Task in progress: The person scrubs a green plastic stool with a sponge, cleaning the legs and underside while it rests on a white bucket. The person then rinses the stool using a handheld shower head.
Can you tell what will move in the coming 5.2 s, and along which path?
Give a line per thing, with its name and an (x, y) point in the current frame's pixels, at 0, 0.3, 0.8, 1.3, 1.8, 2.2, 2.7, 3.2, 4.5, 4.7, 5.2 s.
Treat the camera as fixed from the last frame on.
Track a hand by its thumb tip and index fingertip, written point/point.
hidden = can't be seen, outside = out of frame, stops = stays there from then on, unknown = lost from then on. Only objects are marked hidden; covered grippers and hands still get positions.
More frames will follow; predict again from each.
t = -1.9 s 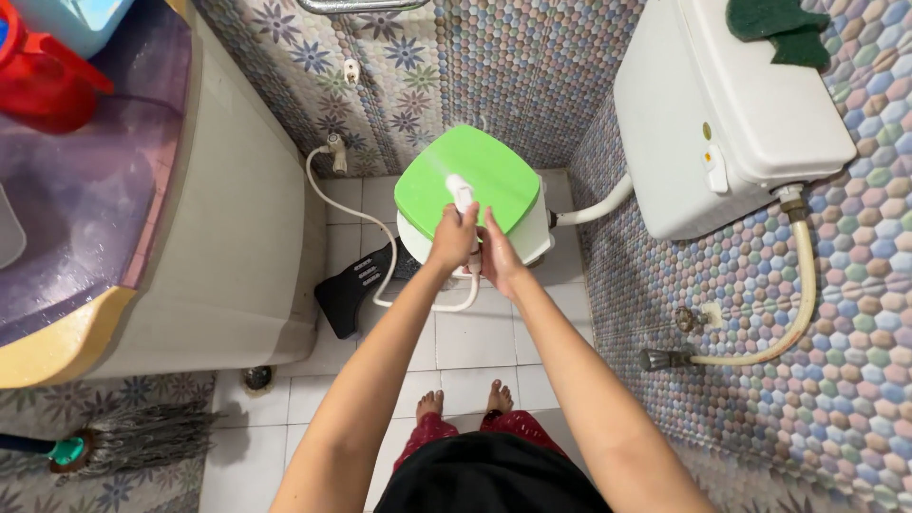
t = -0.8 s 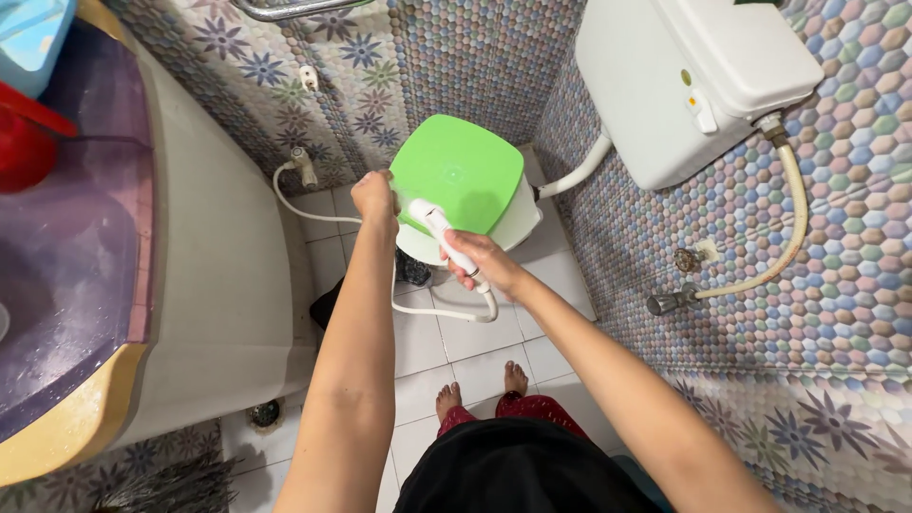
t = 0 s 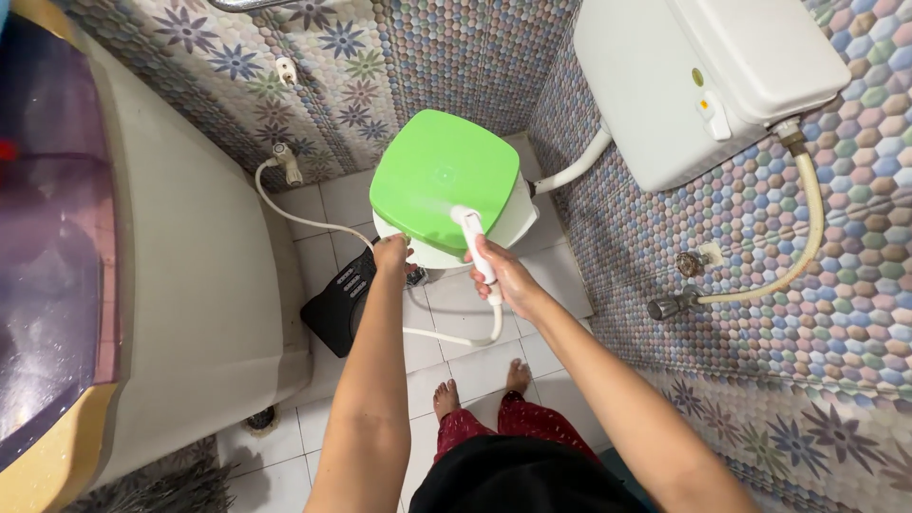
green plastic stool: (445, 180) (445, 180) (424, 144) (439, 93) (434, 114) (438, 124) (435, 124) (439, 122) (441, 135) (447, 136) (474, 164)
white handheld shower head with hose: (477, 245) (497, 192) (522, 195) (497, 182) (535, 167) (486, 177) (446, 161) (536, 154) (529, 175) (551, 180) (522, 188)
left hand: (407, 238)/(405, 236) (417, 243)/(416, 239) (428, 230)/(405, 233) (447, 154)/(411, 133) (435, 185)/(439, 146) (438, 181)/(447, 154) (444, 190)/(442, 177) (441, 196)/(459, 152) (478, 183)/(447, 167) (474, 173)/(441, 171) (430, 185)/(418, 208)
right hand: (481, 238)/(469, 262) (501, 189)/(485, 206) (530, 184)/(511, 212) (506, 172)/(487, 204) (545, 157)/(522, 180) (490, 169)/(476, 196) (451, 153)/(440, 183) (550, 145)/(522, 169) (540, 162)/(516, 188) (565, 169)/(536, 194) (531, 176)/(510, 200)

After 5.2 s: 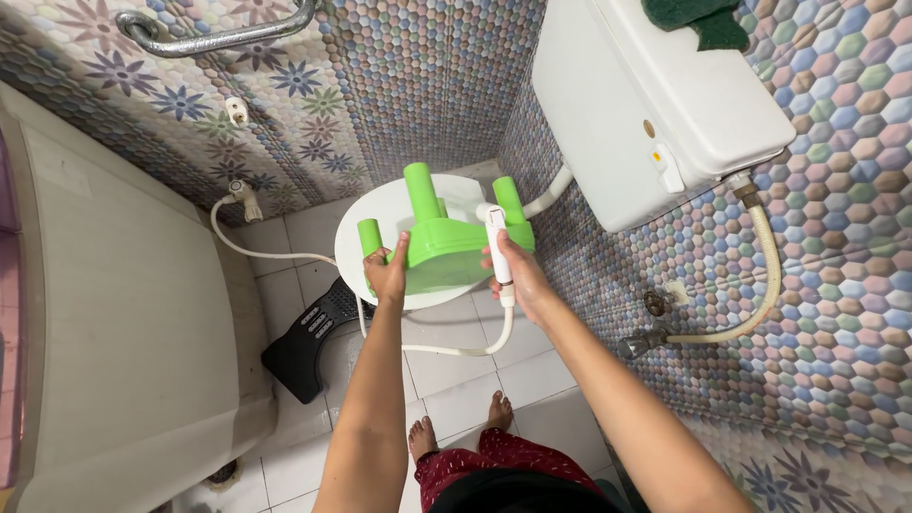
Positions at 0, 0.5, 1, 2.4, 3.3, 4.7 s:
green plastic stool: (445, 242) (443, 250) (437, 266) (425, 255) (436, 238) (415, 248)
white handheld shower head with hose: (497, 244) (449, 258) (414, 299) (511, 273) (536, 253) (383, 303)
left hand: (406, 237)/(396, 258) (389, 232)/(374, 233) (370, 247)/(365, 262) (435, 262)/(445, 235) (459, 231)/(424, 232) (327, 264)/(326, 272)
right hand: (505, 233)/(486, 255) (448, 254)/(443, 273) (413, 306)/(418, 299) (513, 271)/(503, 287) (548, 248)/(523, 264) (375, 310)/(390, 278)

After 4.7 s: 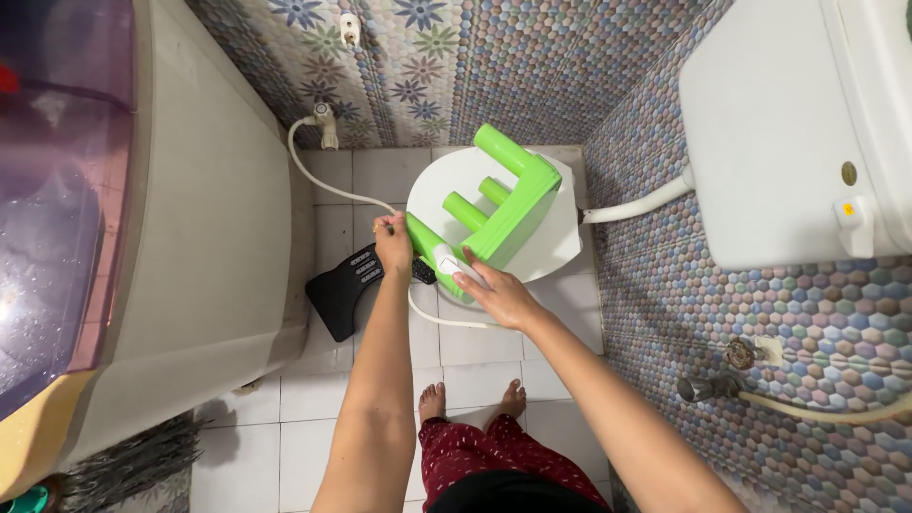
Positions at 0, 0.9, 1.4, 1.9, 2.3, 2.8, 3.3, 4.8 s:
green plastic stool: (492, 221) (493, 219) (489, 217) (486, 215) (487, 215) (493, 210) (486, 201) (493, 222)
white handheld shower head with hose: (460, 271) (457, 266) (454, 264) (455, 262) (469, 251) (537, 267) (614, 241) (578, 248)
left hand: (400, 214)/(396, 222) (415, 225)/(406, 212) (406, 231)/(400, 212) (410, 236)/(393, 213) (434, 248)/(395, 228) (505, 246)/(488, 196) (498, 250)/(477, 228) (498, 282)/(501, 276)
right hand: (455, 277)/(469, 247) (449, 268)/(463, 242) (448, 269)/(462, 246) (451, 268)/(464, 245) (468, 247)/(464, 259) (547, 259)/(531, 283) (632, 233)/(596, 252) (581, 236)/(569, 264)

